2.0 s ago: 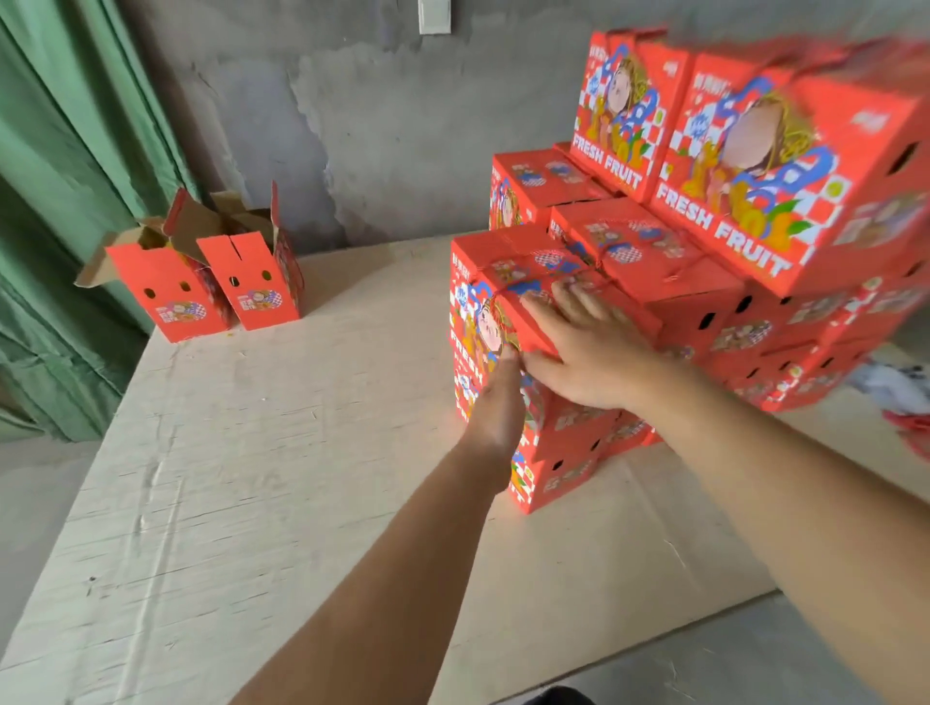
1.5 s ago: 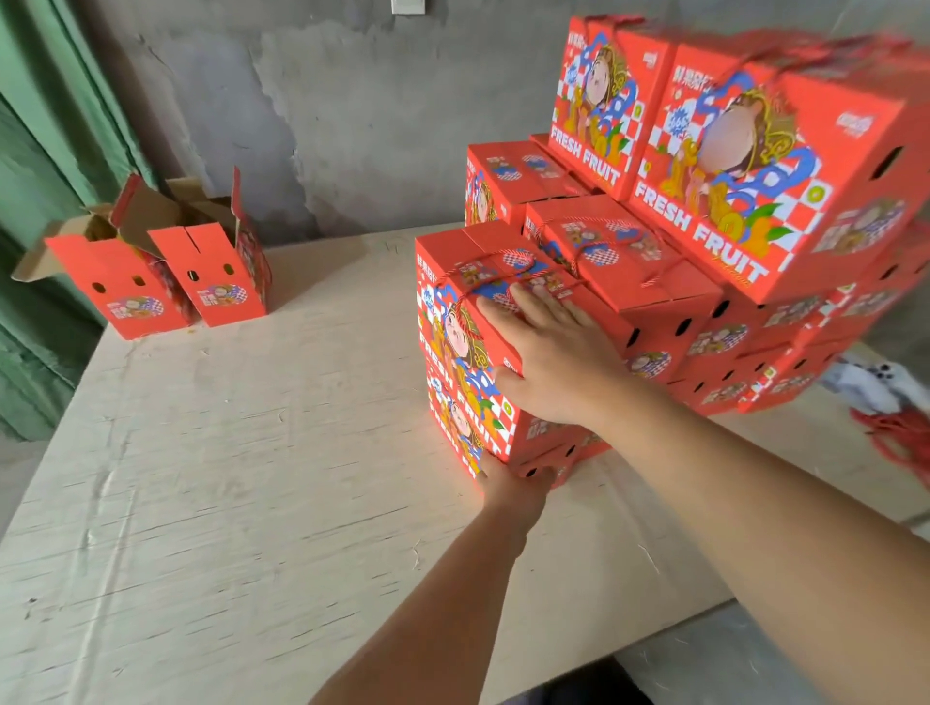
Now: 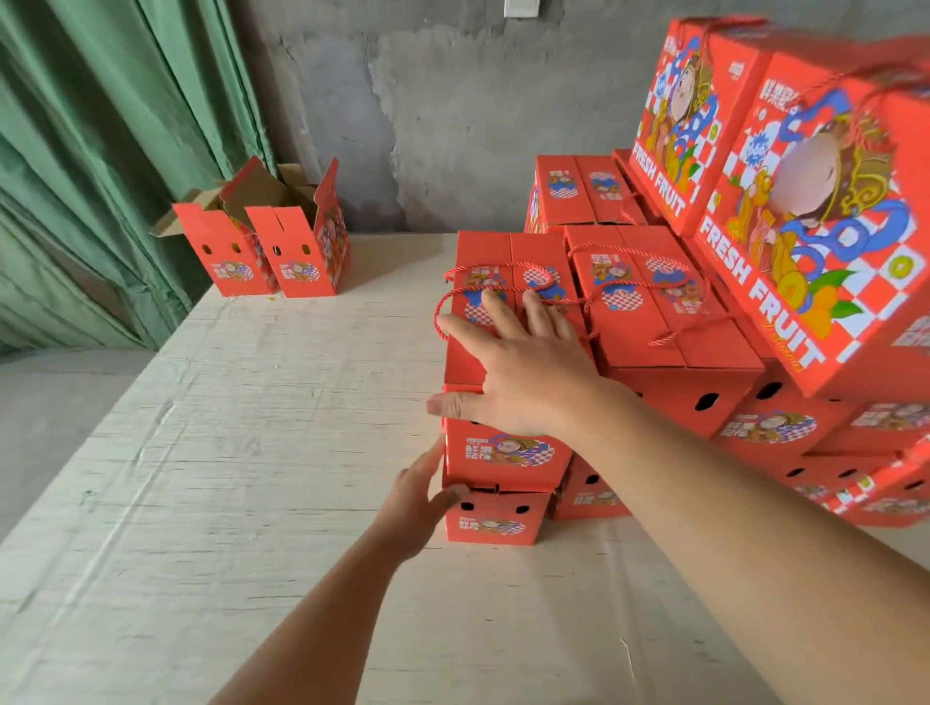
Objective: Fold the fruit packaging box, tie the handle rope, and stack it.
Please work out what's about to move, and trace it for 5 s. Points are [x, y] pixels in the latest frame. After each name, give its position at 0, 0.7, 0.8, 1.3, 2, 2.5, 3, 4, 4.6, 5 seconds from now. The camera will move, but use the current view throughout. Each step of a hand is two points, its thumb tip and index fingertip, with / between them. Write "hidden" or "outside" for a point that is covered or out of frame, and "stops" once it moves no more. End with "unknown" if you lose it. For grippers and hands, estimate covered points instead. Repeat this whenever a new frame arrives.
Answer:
red fruit box with rope handles: [511, 356] [550, 356] stops
red fruit box with rope handles: [301, 240] [301, 240] [301, 240] [301, 240] [298, 241] [284, 273] [286, 377] [322, 534] [306, 532] [326, 523]
left hand: [465, 483]/[459, 440] [311, 382]/[327, 368] [263, 356]/[276, 343] [221, 302]/[223, 276] [231, 409]/[246, 355] [228, 393]/[240, 359] [155, 354]/[179, 353] [188, 517]/[227, 475] [175, 477]/[220, 493] [218, 496]/[223, 457]
right hand: [427, 401]/[445, 313] [331, 378]/[335, 362] [294, 363]/[301, 344] [252, 286]/[258, 254] [291, 242]/[293, 223] [298, 285]/[294, 279] [297, 426]/[284, 406] [356, 554]/[353, 507] [331, 584]/[345, 530] [366, 528]/[393, 476]

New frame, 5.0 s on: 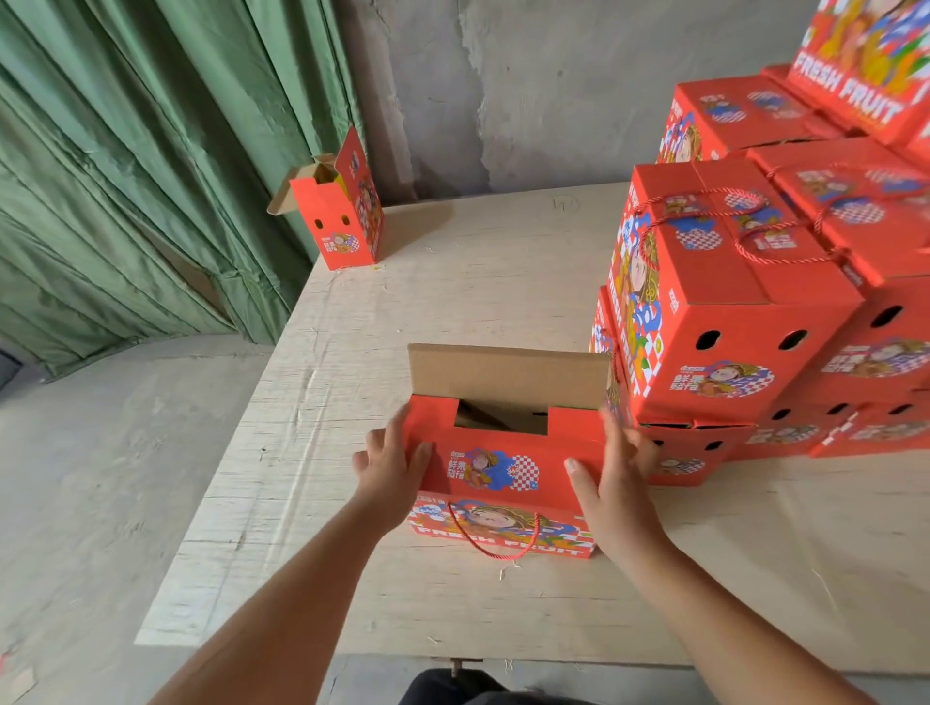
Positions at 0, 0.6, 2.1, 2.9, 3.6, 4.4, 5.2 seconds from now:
red fruit box with rope handles: [509, 465] [508, 464] [506, 472] [509, 472] [502, 468] [501, 471] [513, 489]
left hand: [423, 439]/[415, 406] [475, 512]/[438, 436] [464, 439]/[450, 397] [458, 446]/[409, 390] [491, 489]/[458, 422] [483, 510]/[431, 418] [463, 453]/[417, 403]
right hand: [572, 464]/[594, 414] [542, 469]/[564, 457] [529, 443]/[530, 395] [538, 430]/[563, 357] [541, 475]/[557, 418] [536, 511]/[567, 416] [550, 437]/[565, 425]

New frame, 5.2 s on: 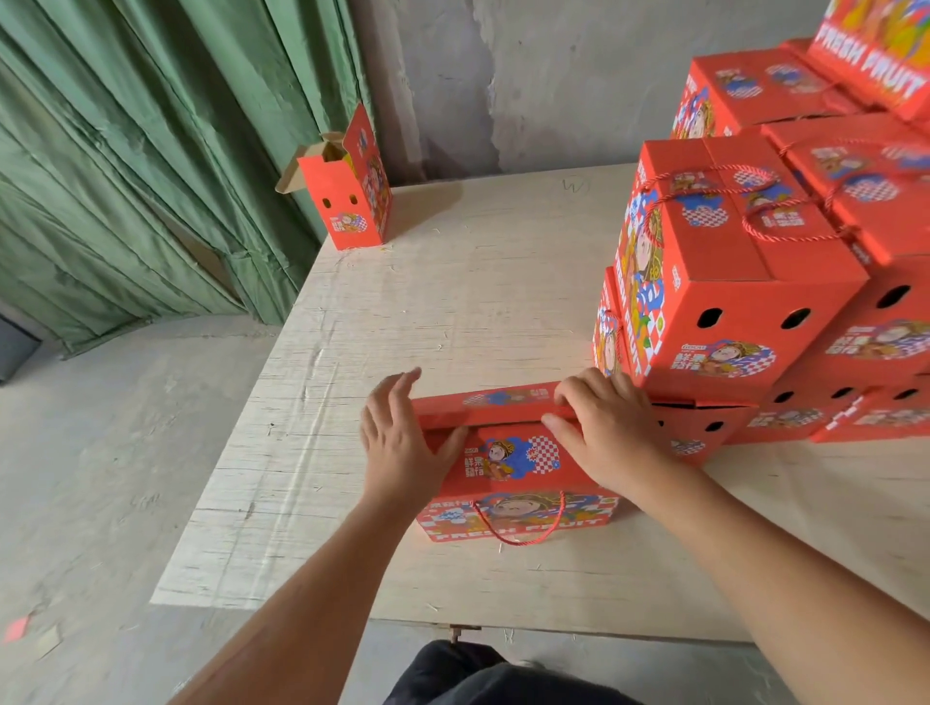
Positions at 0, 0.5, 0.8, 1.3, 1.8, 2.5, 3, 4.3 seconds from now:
left hand: [464, 428]/[420, 378] [479, 423]/[462, 378] [483, 432]/[466, 381] [483, 429]/[475, 385] [468, 399]/[462, 379] [452, 394]/[420, 360] [490, 452]/[460, 441] [492, 442]/[468, 392]
right hand: [550, 414]/[566, 403] [545, 413]/[546, 374] [548, 418]/[548, 366] [543, 428]/[556, 369] [545, 394]/[553, 360] [591, 403]/[591, 375] [561, 438]/[578, 433] [542, 414]/[549, 369]

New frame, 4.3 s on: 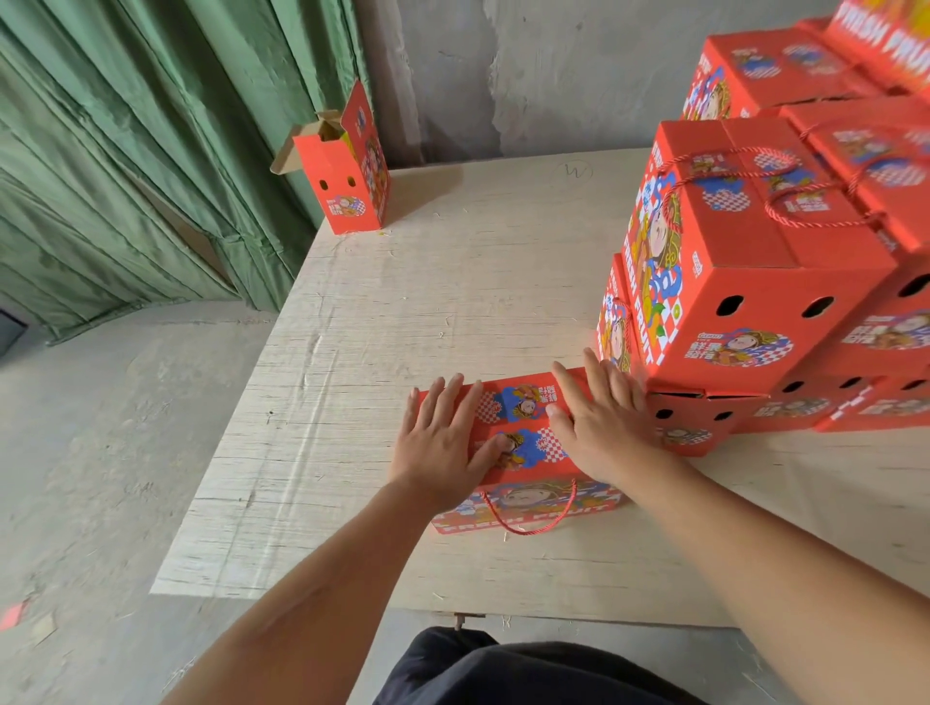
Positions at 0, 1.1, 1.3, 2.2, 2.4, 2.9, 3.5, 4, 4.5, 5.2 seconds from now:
red fruit box with rope handles: [520, 451] [535, 468] [554, 468] [558, 458] [561, 462] [557, 462] [553, 462] [550, 456] stops
left hand: [502, 431]/[476, 381] [490, 523]/[495, 416] [503, 491]/[520, 404] [522, 490]/[511, 399] [527, 504]/[509, 411] [495, 434]/[475, 431] [507, 438]/[480, 382] [507, 437]/[483, 410] [527, 493]/[509, 421] [529, 515]/[504, 439]
right hand: [552, 403]/[559, 357] [545, 462]/[531, 389] [558, 438]/[543, 376] [575, 443]/[577, 379] [593, 399]/[598, 367] [574, 414]/[596, 387] [568, 442]/[584, 380] [579, 448]/[589, 446] [553, 506]/[578, 428] [549, 511]/[582, 442]

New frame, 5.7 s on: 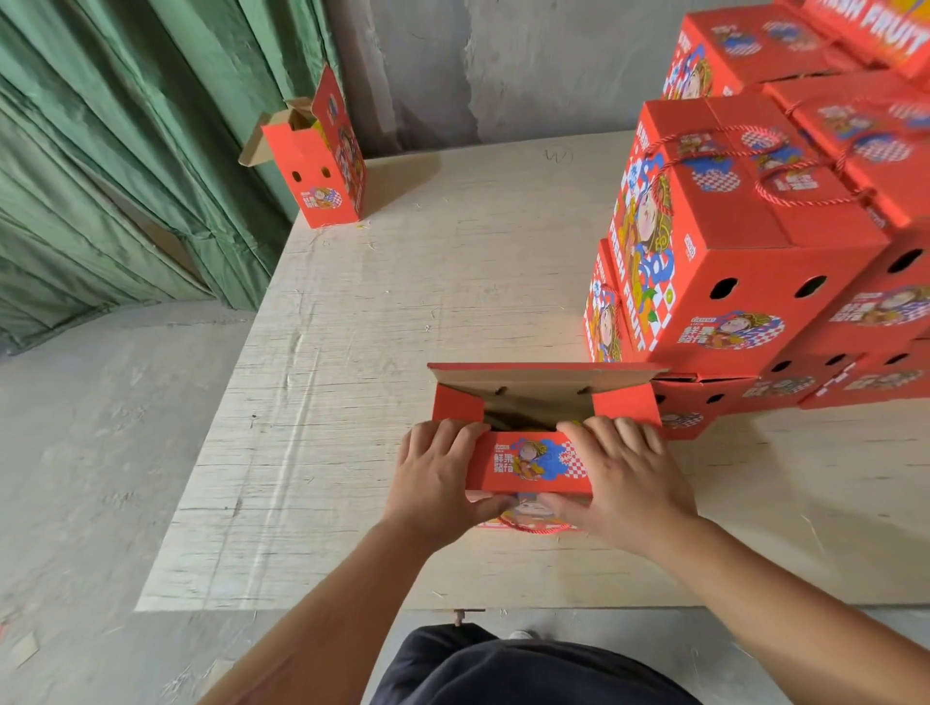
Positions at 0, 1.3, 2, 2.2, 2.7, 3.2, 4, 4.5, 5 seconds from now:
red fruit box with rope handles: [538, 451] [537, 456] [537, 457] [532, 453] [510, 421] [513, 422] [531, 451] [517, 408] [553, 222]
left hand: [520, 498]/[482, 428] [494, 419]/[480, 374] [508, 449]/[493, 399] [515, 496]/[504, 415] [463, 416]/[452, 419] [461, 368]/[480, 398] [601, 309]/[576, 316] [466, 343]/[471, 330] [570, 226]/[489, 109]
right hand: [543, 491]/[572, 430] [551, 426]/[573, 380] [568, 441]/[578, 377] [567, 445]/[579, 379] [516, 471]/[542, 412] [556, 454]/[567, 398] [514, 340]/[494, 342] [537, 182]/[512, 194] outside

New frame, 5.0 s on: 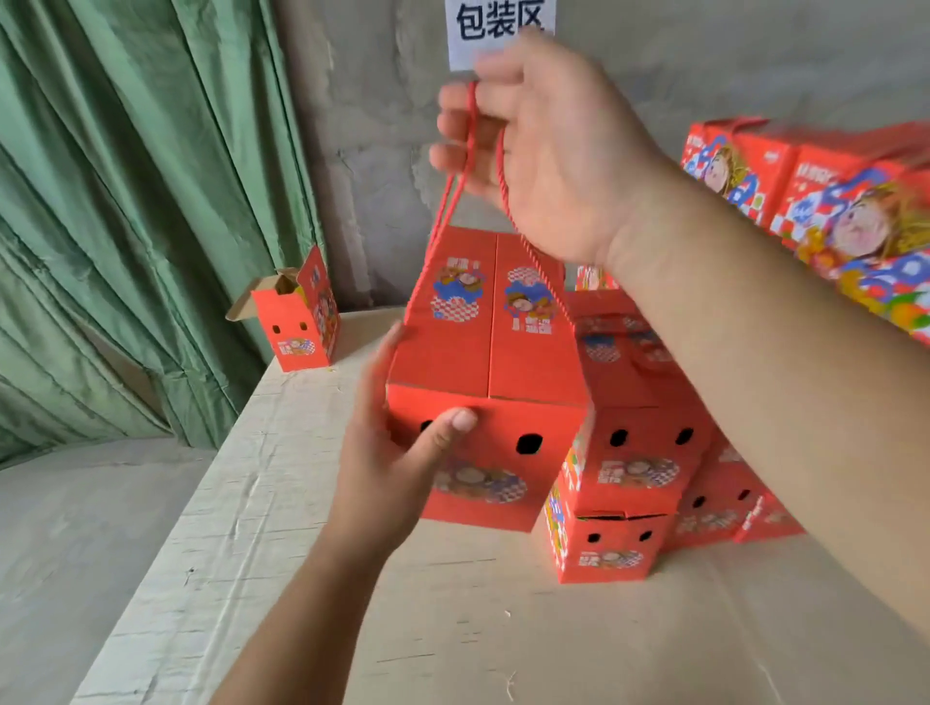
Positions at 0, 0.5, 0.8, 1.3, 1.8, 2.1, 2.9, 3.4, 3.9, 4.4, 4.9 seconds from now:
red fruit box with rope handles: [490, 378] [656, 275] [674, 286] [612, 272] stops
red fruit box with rope handles: [298, 320] [298, 320] [298, 320] [298, 320] [298, 320] [298, 320] [294, 319] [302, 363] [374, 507] [378, 546] [396, 536]
left hand: [468, 407]/[412, 328] [672, 287]/[603, 226] [609, 315]/[612, 308] [362, 366]/[373, 361] [245, 412]/[242, 388] [260, 491]/[265, 453] [269, 502]/[271, 460] [269, 465]/[259, 448] [299, 559]/[316, 548] [262, 536]/[306, 529] [310, 475]/[325, 477]
right hand: [475, 70]/[448, 92] [553, 200]/[575, 184] [540, 233]/[576, 206] [367, 394]/[353, 353] [267, 368]/[267, 340] [275, 349]/[276, 322] [303, 313]/[303, 314] [330, 365]/[322, 367] [411, 541]/[414, 500] [406, 553]/[441, 519] [429, 590]/[444, 534]

